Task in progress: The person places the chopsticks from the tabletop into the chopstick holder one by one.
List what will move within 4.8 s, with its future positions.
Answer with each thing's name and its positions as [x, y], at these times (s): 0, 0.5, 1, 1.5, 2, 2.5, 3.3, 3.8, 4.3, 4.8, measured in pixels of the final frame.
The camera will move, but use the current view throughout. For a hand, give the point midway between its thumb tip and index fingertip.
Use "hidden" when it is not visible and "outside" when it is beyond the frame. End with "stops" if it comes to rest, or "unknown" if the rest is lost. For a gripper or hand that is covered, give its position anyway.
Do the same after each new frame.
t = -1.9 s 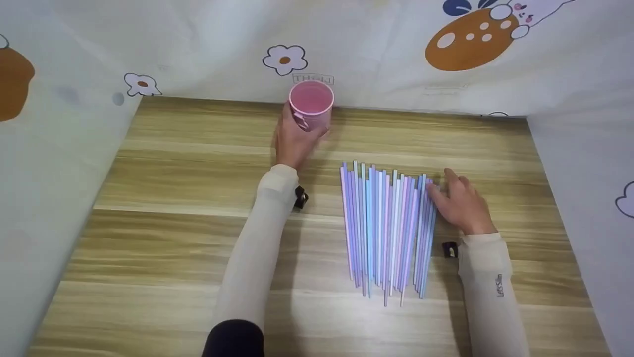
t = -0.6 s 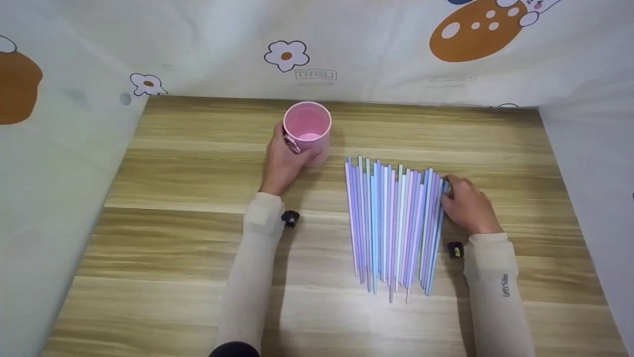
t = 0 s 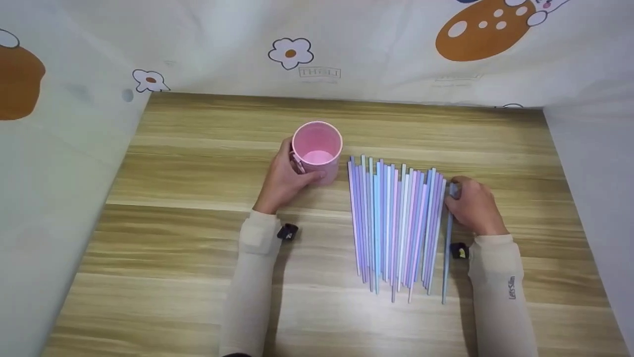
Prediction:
pink chopstick holder cup: [317, 152] [321, 161] [326, 168] stops
blue chopstick: [448, 243] [440, 215] [437, 160] [412, 128] [372, 144] [361, 153] [355, 146] stops
left hand: [310, 157] [313, 166] [316, 172] [318, 176] stops
right hand: [447, 191] [443, 168] [480, 123] [465, 103] [406, 116] [382, 128] [409, 134] [445, 158] [446, 178] [444, 185]

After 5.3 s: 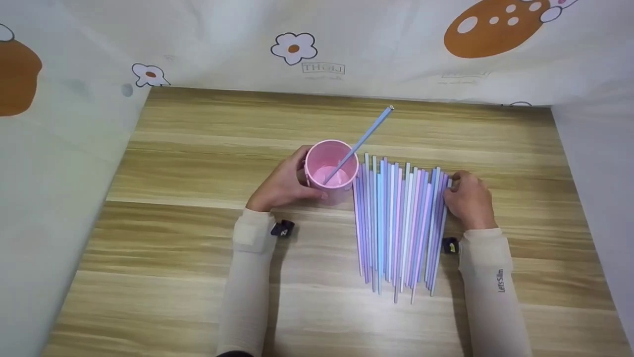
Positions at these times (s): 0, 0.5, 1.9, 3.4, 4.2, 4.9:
pale green chopstick: [440, 238] [440, 239] [454, 172] [369, 142] [357, 142] [357, 142]
right hand: [447, 187] [447, 189] [508, 134] [395, 110] [381, 116] [438, 147]

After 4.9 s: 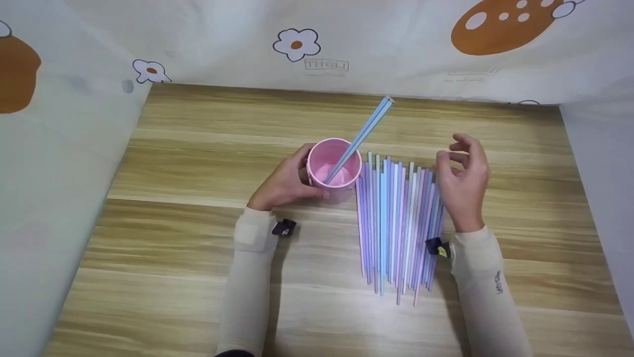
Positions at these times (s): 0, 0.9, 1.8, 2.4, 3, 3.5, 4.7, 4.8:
purple chopstick: [438, 231] [438, 232] [441, 233] [448, 213] [440, 178] [453, 135] [370, 142] [367, 143]
right hand: [443, 147] [448, 181] [448, 185] [457, 166] [478, 134] [517, 111] [394, 112] [389, 113]

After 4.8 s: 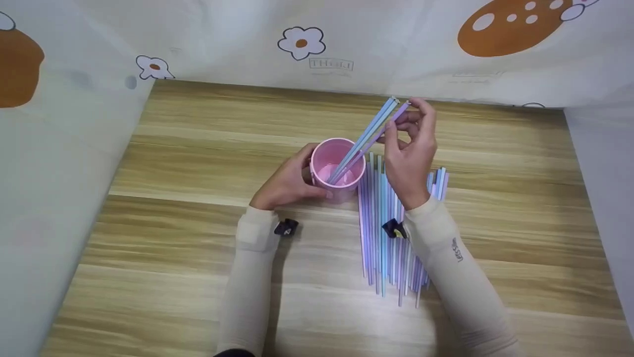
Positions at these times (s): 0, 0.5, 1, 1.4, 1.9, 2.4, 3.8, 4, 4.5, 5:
purple chopstick: hidden hidden hidden hidden [436, 230] [435, 230] [450, 219] [454, 207] [465, 180] [468, 155]
right hand: [394, 114] [387, 116] [427, 142] [458, 147] [448, 169] [444, 181] [461, 169] [475, 156] [504, 140] [530, 124]

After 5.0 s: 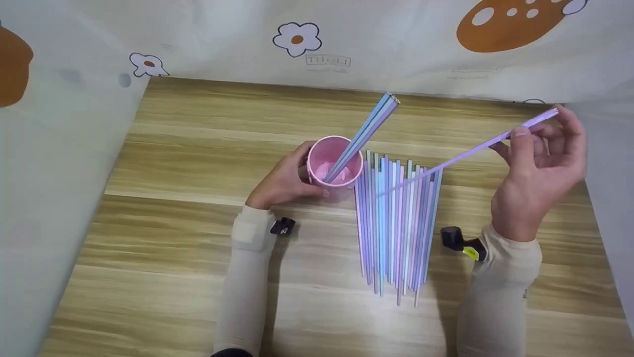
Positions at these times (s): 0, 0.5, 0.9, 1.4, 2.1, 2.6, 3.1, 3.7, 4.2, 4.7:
purple chopstick: [467, 154] [450, 132] [401, 140] [371, 148] [366, 143] stops
right hand: [530, 121] [515, 114] [448, 117] [398, 123] [388, 123] [418, 124] [434, 137] [437, 165] [435, 177] [439, 176]

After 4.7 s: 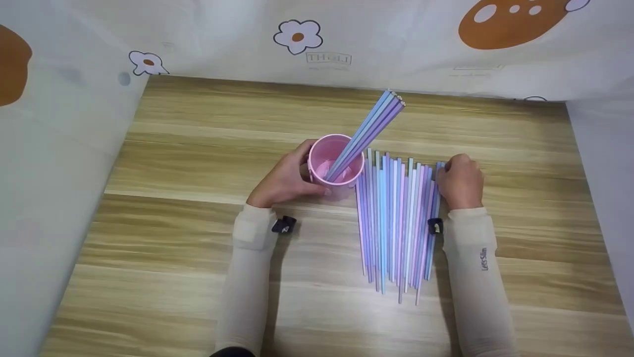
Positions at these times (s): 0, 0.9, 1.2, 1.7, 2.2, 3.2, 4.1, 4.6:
pale green chopstick: [437, 223] [438, 224] [443, 213] [471, 175] [486, 148] [417, 137] [373, 147] [372, 147]
right hand: [440, 174] [444, 177] [453, 160] [506, 130] [562, 132] [475, 119] [401, 123] [407, 127]

